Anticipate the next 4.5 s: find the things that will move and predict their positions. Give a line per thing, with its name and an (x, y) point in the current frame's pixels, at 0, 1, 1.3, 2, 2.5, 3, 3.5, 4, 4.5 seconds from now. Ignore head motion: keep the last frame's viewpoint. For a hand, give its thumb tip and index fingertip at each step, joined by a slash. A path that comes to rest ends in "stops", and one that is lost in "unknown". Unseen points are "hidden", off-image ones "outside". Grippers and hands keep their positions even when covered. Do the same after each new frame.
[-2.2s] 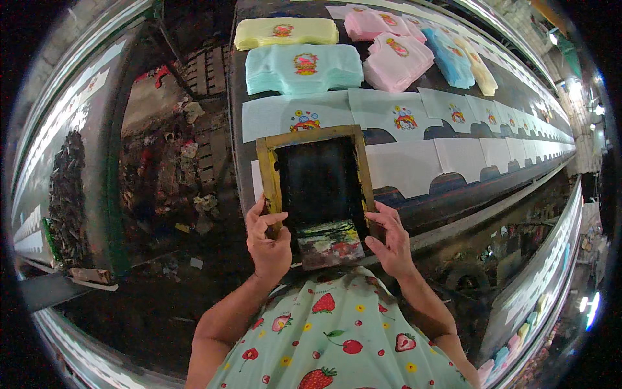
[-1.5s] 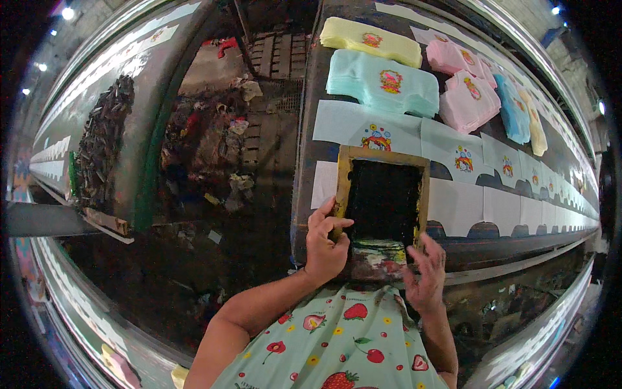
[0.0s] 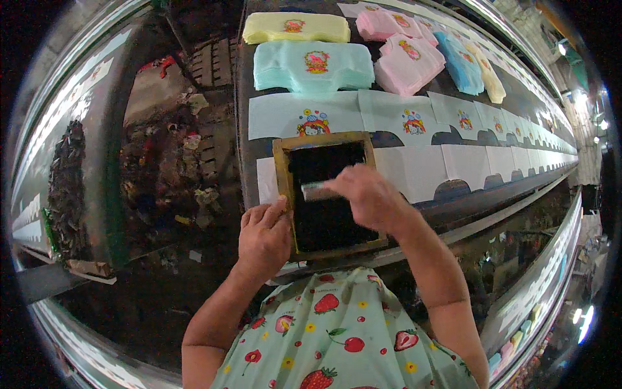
wooden screen-printing frame with black ink: (328, 196) (332, 188) (383, 182) (415, 179) (410, 179) (410, 182) (409, 183) (412, 182) (439, 175)
paint-stained squeegee: (326, 190) (336, 243) (386, 233) (418, 223) (425, 224) (416, 146) (421, 202) (422, 225) (444, 221)
left hand: (284, 229)/(288, 214) (285, 222)/(289, 206) (340, 214)/(348, 199) (380, 205)/(385, 194) (381, 207)/(384, 196) (376, 201)/(364, 170) (375, 203)/(365, 168) (381, 207)/(379, 179) (409, 207)/(417, 188)
right hand: (350, 195)/(331, 187) (370, 248)/(376, 227) (411, 240)/(419, 221) (442, 229)/(447, 213) (436, 231)/(425, 222) (433, 149)/(420, 140) (434, 209)/(423, 200) (432, 243)/(429, 226) (459, 225)/(465, 208)

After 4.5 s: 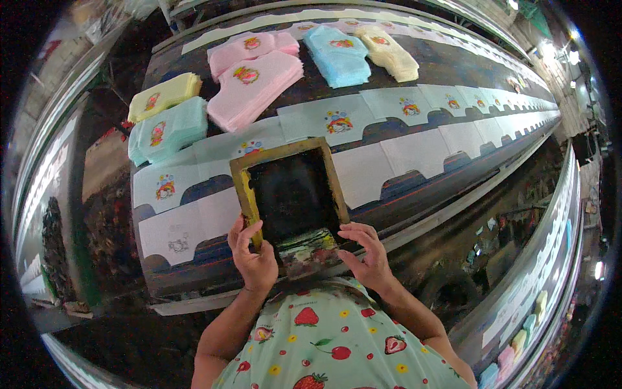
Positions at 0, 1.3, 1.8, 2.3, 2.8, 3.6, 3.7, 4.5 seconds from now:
wooden screen-printing frame with black ink: (292, 202) (355, 186) (356, 185) (354, 189) (355, 187) (383, 176) (388, 174) (422, 163)
paint-stained squeegee: (309, 254) (371, 227) (357, 179) (352, 175) (369, 227) (399, 219) (404, 216) (439, 195)
left hand: (263, 244)/(259, 224) (328, 221)/(326, 204) (324, 227)/(324, 206) (317, 229)/(323, 206) (323, 219)/(321, 194) (350, 215)/(353, 192) (358, 213)/(361, 190) (402, 192)/(406, 174)
right hand: (339, 254)/(340, 233) (389, 238)/(372, 229) (377, 173)/(361, 172) (374, 174)/(357, 171) (386, 237)/(370, 226) (419, 217)/(422, 199) (424, 214)/(427, 197) (450, 210)/(447, 197)

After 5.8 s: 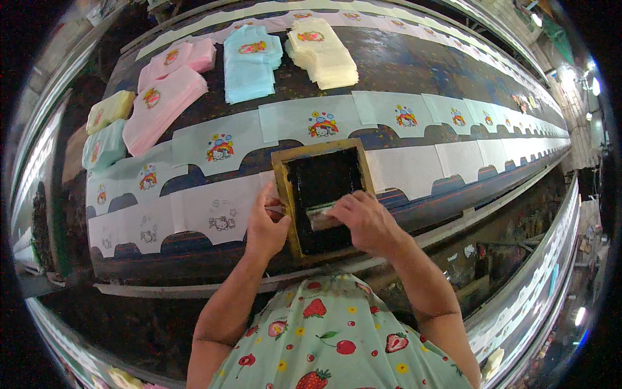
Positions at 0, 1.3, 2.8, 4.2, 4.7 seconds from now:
wooden screen-printing frame with black ink: (325, 200) (395, 182) (407, 182) (416, 177) (457, 167)
paint-stained squeegee: (330, 215) (403, 225) (409, 153) (424, 218) (463, 203)
left hand: (286, 219)/(271, 185) (359, 215)/(364, 192) (378, 200)/(363, 174) (383, 208)/(384, 182) (433, 193)/(437, 173)
right hand: (352, 222)/(333, 213) (428, 229)/(431, 214) (423, 156)/(412, 149) (448, 218)/(449, 204) (478, 209)/(480, 196)

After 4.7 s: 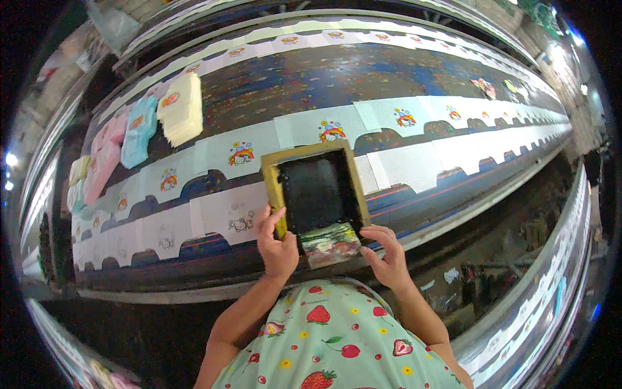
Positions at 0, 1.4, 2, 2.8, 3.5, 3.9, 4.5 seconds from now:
wooden screen-printing frame with black ink: (317, 198) (341, 196) (339, 200) (337, 195) (415, 174) stops
paint-stained squeegee: (330, 245) (338, 178) (342, 204) (351, 239) (426, 210) stops
left hand: (285, 234)/(281, 210) (309, 218)/(299, 196) (305, 219)/(295, 193) (304, 227)/(299, 203) (386, 202)/(386, 182) stops
right hand: (362, 251)/(362, 233) (363, 175)/(344, 172) (362, 209)/(342, 201) (379, 237)/(382, 219) (449, 214)/(450, 199) (454, 211)/(454, 197) (441, 216)/(431, 207)

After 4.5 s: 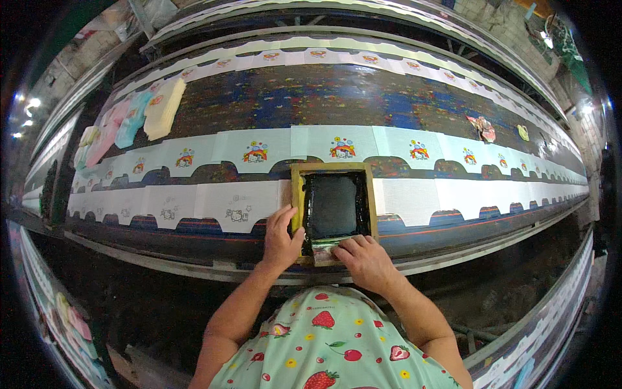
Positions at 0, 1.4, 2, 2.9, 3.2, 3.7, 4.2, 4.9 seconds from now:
wooden screen-printing frame with black ink: (333, 211) (334, 211) (346, 207) (409, 207) stops
paint-stained squeegee: (335, 252) (332, 253) (347, 254) (420, 244) (419, 244) (416, 189) (419, 213) (418, 246)
left hand: (299, 231)/(298, 213) (302, 232)/(302, 214) (308, 233)/(312, 217) (381, 229)/(386, 218) (382, 229)/(387, 218) (382, 222)/(378, 203) (382, 223)/(378, 201) (381, 230)/(384, 208)
right hand: (348, 264)/(337, 250) (348, 270)/(335, 252) (379, 262)/(384, 244) (433, 258)/(435, 244) (428, 256)/(421, 242) (436, 190)/(424, 184) (438, 221)/(425, 211) (439, 251)/(442, 235)

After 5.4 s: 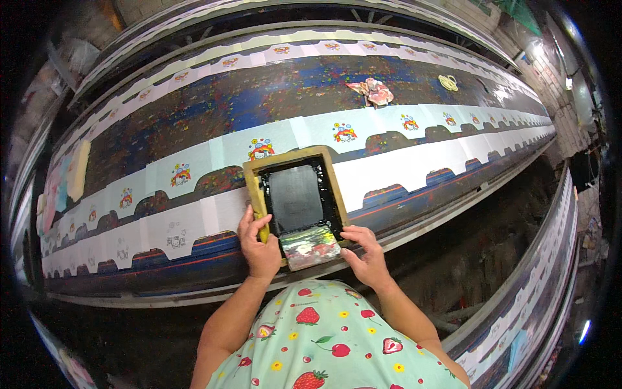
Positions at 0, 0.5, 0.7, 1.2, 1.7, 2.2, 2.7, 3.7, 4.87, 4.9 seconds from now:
wooden screen-printing frame with black ink: (296, 202) (342, 191) (338, 194) (337, 198) (340, 200) (338, 198) (340, 193) (409, 172) (403, 182) (402, 180)
paint-stained squeegee: (310, 248) (357, 232) (355, 232) (350, 207) (338, 183) (352, 231) (355, 234) (421, 207) (404, 154) (403, 153)
left hand: (268, 235)/(269, 218) (312, 223)/(314, 205) (311, 223)/(312, 206) (307, 219)/(296, 200) (310, 221)/(294, 197) (308, 221)/(294, 196) (312, 227)/(304, 204) (386, 202)/(389, 185) (380, 200)/(369, 181) (380, 199)/(369, 180)
right hand: (342, 253)/(343, 234) (381, 240)/(379, 226) (370, 247)/(364, 233) (366, 203)/(355, 200) (358, 188)/(343, 180) (368, 239)/(356, 229) (381, 229)/(382, 212) (441, 209)/(441, 198) (416, 153)/(405, 149) (416, 155)/(406, 151)

